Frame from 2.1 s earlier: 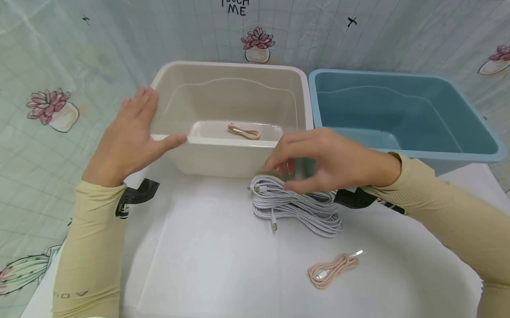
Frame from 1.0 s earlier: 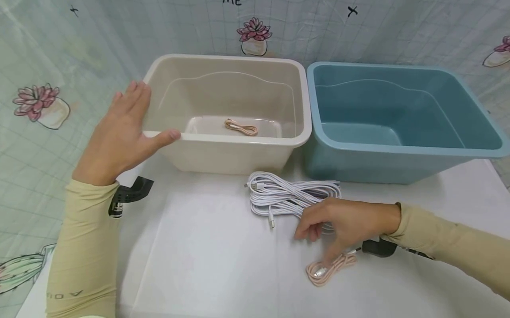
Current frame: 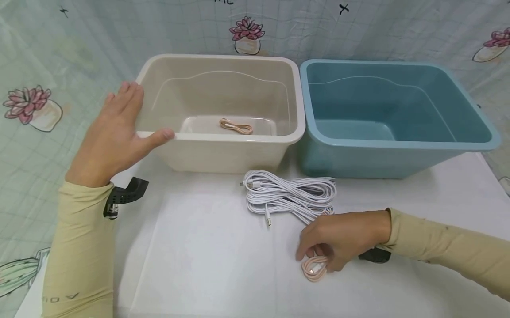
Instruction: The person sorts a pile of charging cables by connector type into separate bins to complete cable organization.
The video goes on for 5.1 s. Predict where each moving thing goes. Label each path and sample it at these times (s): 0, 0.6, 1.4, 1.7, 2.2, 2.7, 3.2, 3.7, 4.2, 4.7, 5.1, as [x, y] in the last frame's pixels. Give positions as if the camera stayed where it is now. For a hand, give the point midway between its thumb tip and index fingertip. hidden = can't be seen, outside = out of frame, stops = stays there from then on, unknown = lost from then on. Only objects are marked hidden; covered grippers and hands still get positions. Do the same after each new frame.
coiled pink charging cable: [318, 265] [307, 257] [297, 249] [294, 246] [288, 238] [285, 219] [282, 193] [274, 164] [265, 128] [256, 95] [250, 78]
right hand: [313, 268] [306, 261] [295, 251] [292, 248] [288, 237] [285, 219] [282, 192] [276, 165] [268, 128] [260, 97] [253, 81]

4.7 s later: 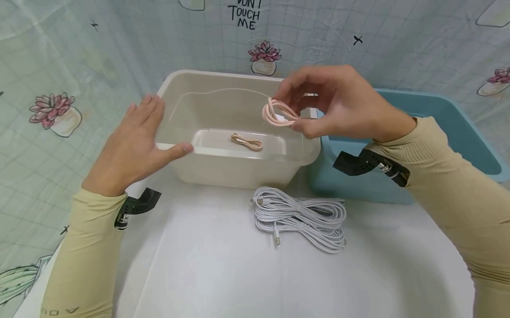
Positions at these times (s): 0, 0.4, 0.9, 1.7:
coiled pink charging cable: [284, 114] [279, 98] [275, 86] [256, 83]
right hand: [285, 116] [278, 100] [274, 86] [254, 83]

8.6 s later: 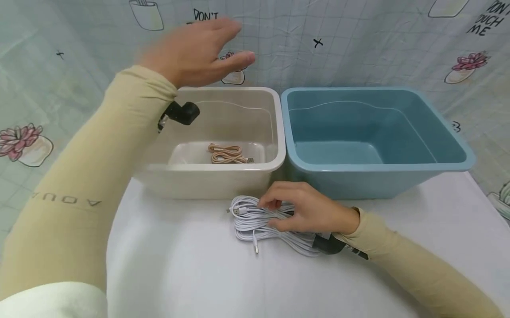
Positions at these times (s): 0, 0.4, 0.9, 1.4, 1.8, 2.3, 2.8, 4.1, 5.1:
bundled white charging cable: [265, 214] [265, 214] [265, 214] [265, 214] [271, 210] [273, 209] [272, 209] [279, 207] [287, 205]
left hand: [244, 40] [291, 68] [307, 101] [302, 99] [302, 101] unknown
right hand: [262, 217] [266, 217] [267, 216] [266, 215] [268, 213] [268, 211] [270, 210] [277, 209] [288, 207]

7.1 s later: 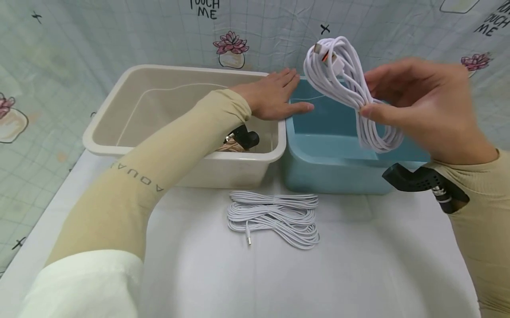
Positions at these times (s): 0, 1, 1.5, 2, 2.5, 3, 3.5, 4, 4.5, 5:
bundled white charging cable: [356, 95] [370, 86] [368, 89] [360, 97] [356, 107] [355, 108] [356, 109] [334, 146] stops
right hand: [364, 94] [374, 80] [370, 85] [359, 93] [354, 104] [354, 106] [356, 105] [363, 96] [357, 85] [331, 113]

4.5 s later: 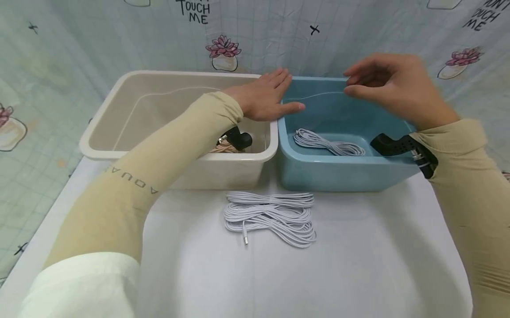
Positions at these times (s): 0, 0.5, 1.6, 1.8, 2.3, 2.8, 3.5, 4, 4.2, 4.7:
right hand: [346, 84] [319, 112] [273, 199] [269, 204] [265, 206] [261, 201] [260, 201] [261, 201] [261, 201] [263, 197]

